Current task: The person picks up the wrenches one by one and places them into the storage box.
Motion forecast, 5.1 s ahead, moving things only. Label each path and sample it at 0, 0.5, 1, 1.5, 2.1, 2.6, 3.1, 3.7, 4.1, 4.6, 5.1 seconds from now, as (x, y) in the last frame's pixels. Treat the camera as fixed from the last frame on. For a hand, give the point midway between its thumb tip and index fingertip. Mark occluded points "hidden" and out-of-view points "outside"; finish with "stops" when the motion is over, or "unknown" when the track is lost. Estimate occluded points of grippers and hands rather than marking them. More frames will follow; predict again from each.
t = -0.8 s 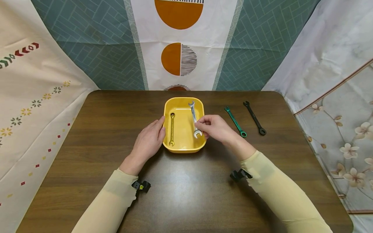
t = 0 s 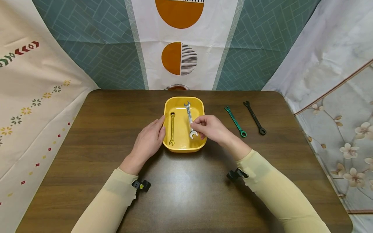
silver open-end wrench: (190, 120) (187, 120) (184, 121) (183, 121) (180, 123) (178, 125) (177, 127) stops
right hand: (190, 128) (186, 128) (184, 129) (183, 130) (181, 131) (180, 133) (180, 134) (179, 135) stops

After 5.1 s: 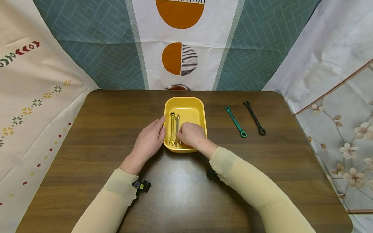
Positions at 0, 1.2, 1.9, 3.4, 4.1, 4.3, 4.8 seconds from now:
right hand: (179, 137) (177, 134) (176, 130) (196, 116) (210, 113) (214, 113) (222, 113)

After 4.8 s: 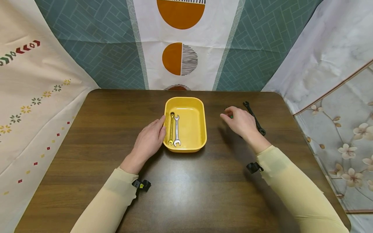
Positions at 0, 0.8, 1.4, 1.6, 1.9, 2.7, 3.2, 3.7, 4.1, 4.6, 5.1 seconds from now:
right hand: (222, 113) (230, 117) (233, 120) (234, 122) (234, 124) (235, 126) stops

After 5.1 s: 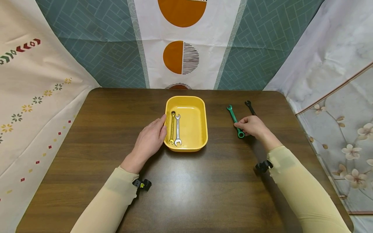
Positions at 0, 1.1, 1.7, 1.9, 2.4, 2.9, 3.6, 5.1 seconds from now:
green wrench: (235, 120) (229, 117) (224, 116) (222, 116) (217, 116) (211, 116) (201, 118) (183, 120)
right hand: (234, 127) (228, 123) (223, 122) (221, 122) (216, 123) (210, 122) (201, 124) (181, 128)

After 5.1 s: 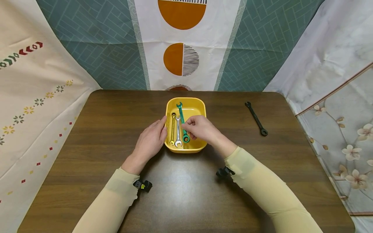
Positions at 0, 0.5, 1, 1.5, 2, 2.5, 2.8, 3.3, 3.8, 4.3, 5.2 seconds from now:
green wrench: (183, 121) (178, 123) (177, 125) (175, 128) stops
right hand: (182, 129) (178, 130) (177, 132) (175, 135) (175, 136) (175, 135) (175, 135) (174, 128) (177, 124) (185, 120) (208, 114)

